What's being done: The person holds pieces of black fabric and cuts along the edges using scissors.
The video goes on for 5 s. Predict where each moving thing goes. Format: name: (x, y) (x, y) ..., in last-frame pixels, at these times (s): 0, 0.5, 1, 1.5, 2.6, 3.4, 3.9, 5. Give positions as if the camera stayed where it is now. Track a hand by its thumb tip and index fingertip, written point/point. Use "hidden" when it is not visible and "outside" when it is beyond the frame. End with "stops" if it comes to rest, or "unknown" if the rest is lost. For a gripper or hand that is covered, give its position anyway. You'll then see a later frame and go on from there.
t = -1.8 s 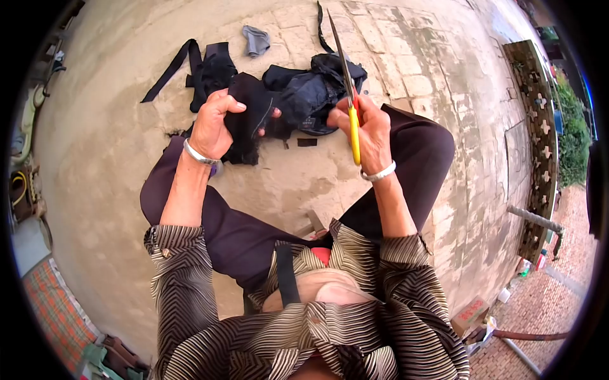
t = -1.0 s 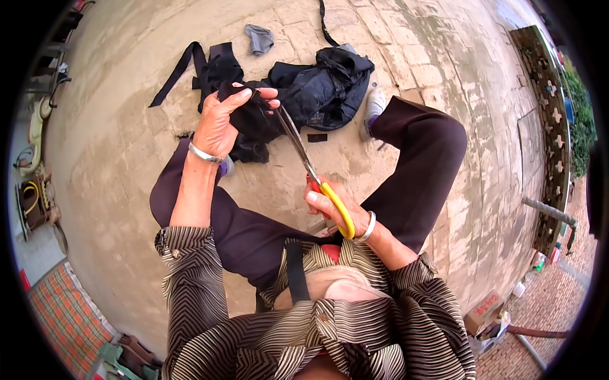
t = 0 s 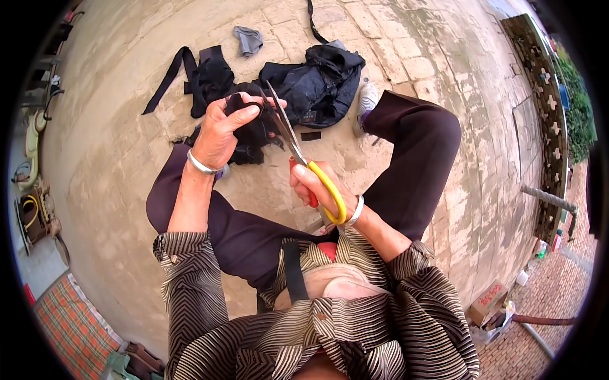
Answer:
scissors with yellow and red handles: (298, 155) (297, 151) (302, 143) (369, 107) (346, 78) (357, 85) (344, 97) (307, 179)
frayed black fabric piece: (255, 122) (257, 118) (263, 118) (243, 126) (271, 118) (279, 129) (272, 123) (237, 157)
left hand: (255, 106)/(264, 104) (266, 113)/(267, 119) (280, 126)/(277, 127) (247, 100)/(258, 97) (233, 101)/(244, 91) (245, 95)/(264, 120) (262, 110)/(268, 110) (243, 143)/(241, 149)
right hand: (296, 165)/(302, 188) (293, 162)/(304, 183) (296, 162)/(302, 175) (332, 136)/(349, 132) (307, 122)/(317, 110) (299, 120)/(317, 104) (292, 130)/(309, 119) (309, 218)/(322, 203)

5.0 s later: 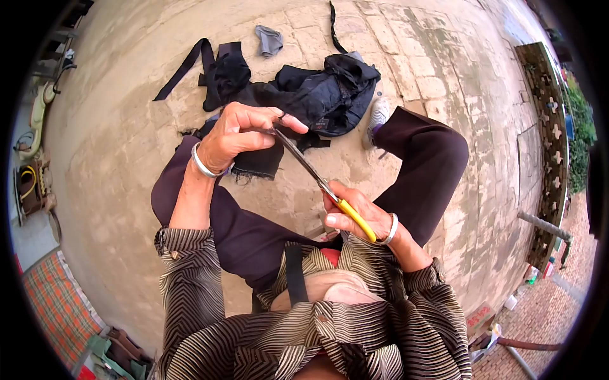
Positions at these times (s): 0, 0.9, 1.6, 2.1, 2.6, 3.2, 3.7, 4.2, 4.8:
scissors with yellow and red handles: (323, 185) (322, 179) (324, 176) (321, 178) (326, 168) stops
frayed black fabric piece: (260, 155) (270, 172) (269, 165) (279, 174) (292, 160) (280, 161) (279, 164) (272, 166) (274, 161)
left hand: (268, 142)/(265, 148) (278, 167)/(299, 158) (283, 151)/(289, 159) (287, 162)/(295, 172) (298, 140)/(290, 143) (281, 144)/(280, 142) (285, 147)/(268, 147) (278, 145)/(256, 148) (283, 140)/(258, 146)
right hand: (322, 223)/(333, 209) (321, 203)/(337, 196) (329, 210)/(334, 205) (316, 200)/(334, 191) (323, 185)/(340, 196) (328, 204)/(329, 215) (328, 199)/(330, 205) (326, 216)/(333, 199) (327, 213)/(330, 194)

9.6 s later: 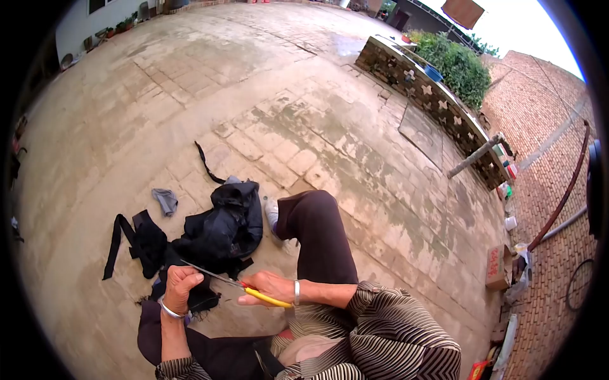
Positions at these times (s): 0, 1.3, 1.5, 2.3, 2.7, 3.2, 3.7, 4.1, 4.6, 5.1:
scissors with yellow and red handles: (234, 283) (252, 229) (232, 224) (208, 223) (207, 217) (216, 200) (209, 210) (222, 222) (223, 266) (225, 272)
frayed black fabric piece: (202, 294) (204, 277) (200, 273) (200, 275) (209, 274) (212, 271) (187, 274) (166, 267) (163, 265) (155, 258)
left hand: (200, 277)/(190, 289) (197, 263)/(196, 266) (191, 259)/(194, 262) (195, 264)/(192, 259) (204, 276)/(200, 267) (204, 270)/(200, 267) (178, 262)/(187, 259) (148, 252)/(171, 251) (142, 259)/(148, 251) (140, 252)/(150, 245)
right hand: (239, 300)/(259, 292) (250, 250)/(254, 243) (224, 252)/(232, 244) (205, 261)/(210, 249) (208, 258)/(209, 248) (212, 242)/(216, 231) (205, 233)/(203, 241) (214, 247)/(223, 244) (225, 293)/(235, 282) (228, 293)/(241, 289)

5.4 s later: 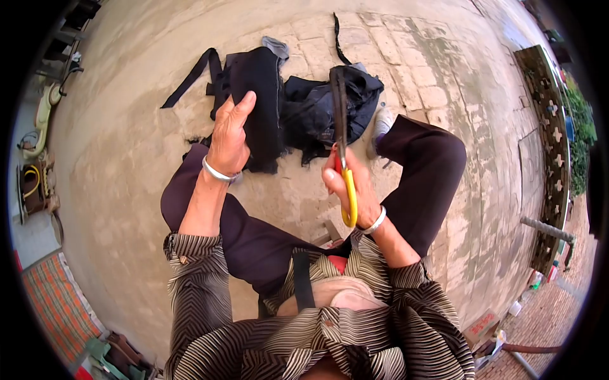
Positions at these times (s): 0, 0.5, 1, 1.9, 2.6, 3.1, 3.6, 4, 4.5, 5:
scissors with yellow and red handles: (342, 150) (370, 72) (337, 76) (329, 174) (358, 112) (346, 151) (330, 187) (326, 180) (330, 173) (327, 170)
frayed black fabric piece: (259, 104) (301, 127) (301, 123) (286, 119) (293, 118) (274, 111) (276, 110) (277, 110) (280, 110) (281, 113)
left hand: (244, 92)/(261, 89) (287, 125)/(307, 124) (289, 116)/(282, 99) (298, 124)/(292, 93) (305, 129)/(293, 91) (289, 118)/(267, 80) (290, 117)/(264, 75) (293, 125)/(273, 76) (294, 125)/(270, 72) (298, 125)/(279, 83)
right hand: (321, 174)/(333, 170) (336, 99)/(349, 88) (324, 103)/(329, 80) (328, 183)/(332, 169) (317, 145)/(332, 130) (321, 176)/(339, 170) (320, 222)/(332, 208) (317, 208)/(333, 206) (321, 197)/(333, 198) (321, 196)/(332, 197)

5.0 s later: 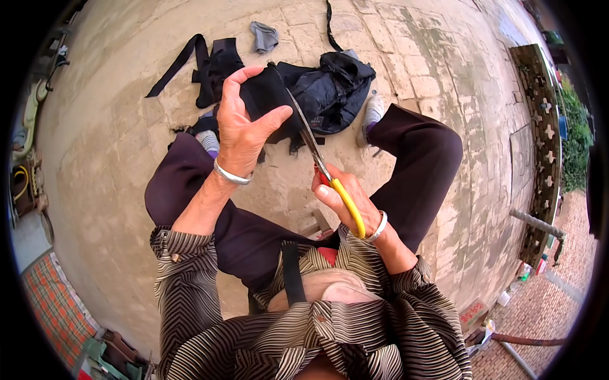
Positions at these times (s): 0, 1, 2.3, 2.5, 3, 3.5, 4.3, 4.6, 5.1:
frayed black fabric piece: (270, 101) (273, 100) (274, 96) (278, 99) (276, 98) (275, 96) (282, 101) (282, 99) (289, 105)
left hand: (289, 113)/(268, 68) (286, 115)/(265, 68) (289, 118)/(261, 56) (293, 122)/(268, 58) (293, 121)/(265, 58) (293, 121)/(261, 57) (295, 127)/(270, 61) (297, 124)/(267, 60) (306, 135)/(276, 63)

